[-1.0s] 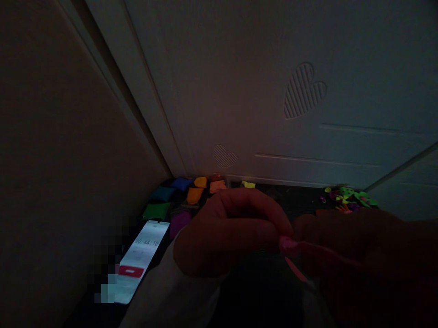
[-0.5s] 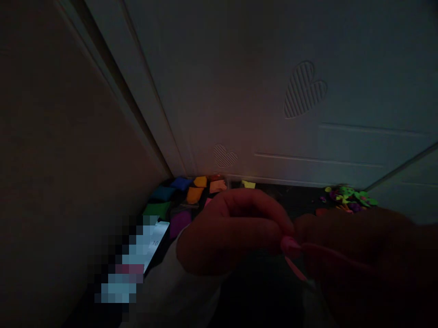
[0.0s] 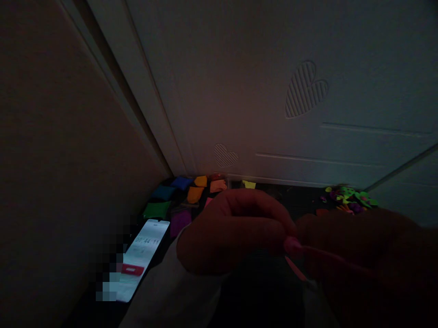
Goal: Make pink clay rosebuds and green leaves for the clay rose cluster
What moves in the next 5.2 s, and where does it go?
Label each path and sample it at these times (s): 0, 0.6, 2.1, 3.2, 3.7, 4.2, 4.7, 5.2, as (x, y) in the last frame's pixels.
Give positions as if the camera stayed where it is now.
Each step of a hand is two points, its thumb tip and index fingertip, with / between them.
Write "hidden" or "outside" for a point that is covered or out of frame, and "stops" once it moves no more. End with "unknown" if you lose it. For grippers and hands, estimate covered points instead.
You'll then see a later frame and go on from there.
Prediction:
small pink clay rosebud: (292, 245) (293, 251) (290, 236) (293, 234) (292, 237) (267, 185) (271, 183) (277, 189)
long thin pink sculpting tool: hidden (335, 256) (337, 249) hidden hidden (349, 191) (373, 225) (378, 234)
left hand: (289, 234)/(297, 235) (287, 241)/(298, 243) (282, 220)/(292, 224) (285, 224)/(294, 227) (288, 227)/(293, 228) (258, 185)/(265, 179) (267, 188)/(266, 179) (276, 194)/(273, 183)

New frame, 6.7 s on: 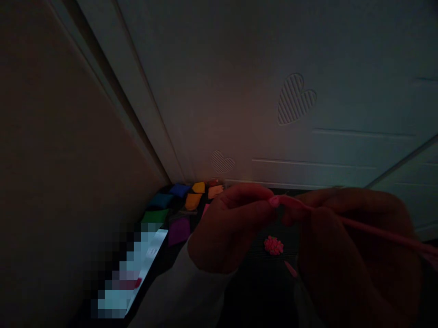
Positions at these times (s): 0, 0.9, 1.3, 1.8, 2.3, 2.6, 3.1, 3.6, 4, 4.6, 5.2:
small pink clay rosebud: (274, 201) (275, 202) (272, 193) (277, 195) (275, 193) (274, 192) (267, 192) (265, 190) (267, 190) (239, 170) (299, 216)
long thin pink sculpting tool: (357, 225) (358, 226) (358, 224) (358, 232) (358, 234) (358, 234) (356, 224) (357, 221) (355, 221) (274, 317) (254, 294)
left hand: (275, 205)/(276, 199) (274, 206)/(272, 199) (267, 197)/(267, 190) (275, 200)/(269, 189) (272, 197)/(267, 187) (269, 193)/(270, 187) (264, 194)/(263, 191) (259, 189)/(261, 195) (262, 191)/(261, 188) (236, 175)/(233, 170) (297, 216)/(295, 205)
right hand: (317, 214)/(329, 208) (318, 221)/(330, 211) (330, 214)/(331, 208) (323, 224)/(323, 213) (320, 222)/(322, 209) (321, 222)/(319, 212) (334, 216)/(334, 209) (328, 210)/(327, 209) (330, 212)/(331, 207) (256, 290)/(247, 284) (297, 245)/(296, 229)

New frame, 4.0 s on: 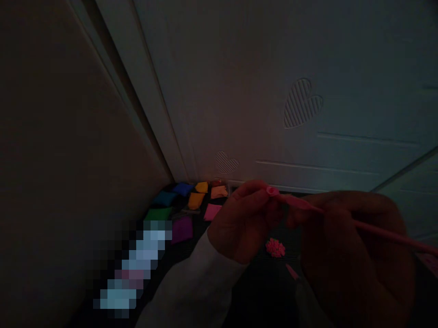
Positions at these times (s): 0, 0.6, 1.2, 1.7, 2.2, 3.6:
small pink clay rosebud: (272, 191) (246, 172) (302, 219) (311, 239) (312, 244) (315, 239)
long thin pink sculpting tool: (359, 224) (274, 318) (250, 294) stops
left hand: (268, 192)/(266, 190) (243, 176)/(240, 172) (300, 219)/(298, 208) (311, 238)/(309, 223) (311, 243)/(311, 228) (289, 258)/(283, 245)
right hand: (335, 215)/(336, 209) (257, 290)/(248, 284) (299, 248)/(298, 232) (311, 249)/(311, 235) (311, 249)/(312, 243) (314, 244)/(314, 240)

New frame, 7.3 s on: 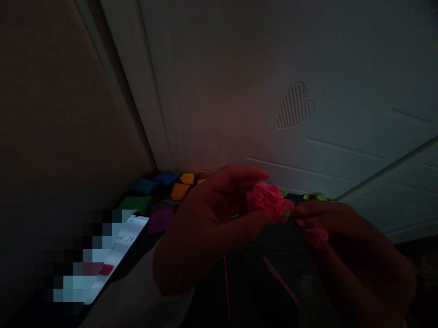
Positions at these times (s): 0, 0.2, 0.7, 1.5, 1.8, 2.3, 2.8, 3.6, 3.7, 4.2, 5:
small pink clay rosebud: (317, 235) (319, 237) (318, 243) (283, 221) (283, 221) (284, 219) (283, 217) (293, 217) (298, 212) (281, 195) (278, 193)
pink clay rose cluster: (269, 203) (266, 201) (267, 198) (265, 200) (267, 201) (267, 202) (266, 200) (263, 198) (259, 191) (255, 181) (259, 183)
left hand: (269, 218)/(267, 179) (267, 215)/(267, 179) (268, 206)/(264, 168) (266, 197)/(265, 171) (265, 199)/(266, 173) (264, 201)/(265, 173) (267, 198)/(265, 173) (262, 191)/(263, 172) (257, 187)/(258, 169) (254, 179)/(254, 170) (250, 182)/(252, 178)
right hand: (306, 241)/(309, 229) (308, 243)/(312, 232) (305, 243)/(309, 234) (283, 225)/(278, 214) (283, 226)/(279, 212) (286, 226)/(281, 215) (289, 226)/(281, 212) (289, 224)/(286, 208) (291, 220)/(292, 206) (279, 203)/(279, 196) (279, 200)/(278, 193)

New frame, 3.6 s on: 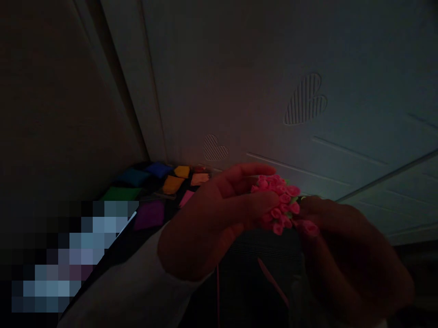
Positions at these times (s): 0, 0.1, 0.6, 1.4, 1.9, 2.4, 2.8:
small pink clay rosebud: (310, 229) (317, 224) (292, 200) (288, 197) (287, 200) stops
pink clay rose cluster: (276, 203) (270, 194) (262, 180) (268, 184) (274, 187) stops
left hand: (275, 195)/(276, 171) (268, 189)/(270, 168) (262, 179)/(262, 168) (256, 182)/(260, 178) (265, 183)/(271, 173) (270, 184)/(273, 173) (264, 184)/(276, 173)
right hand: (301, 236)/(305, 219) (305, 231)/(312, 216) (289, 209)/(291, 201) (288, 205)/(288, 197) (286, 208)/(290, 199) stops

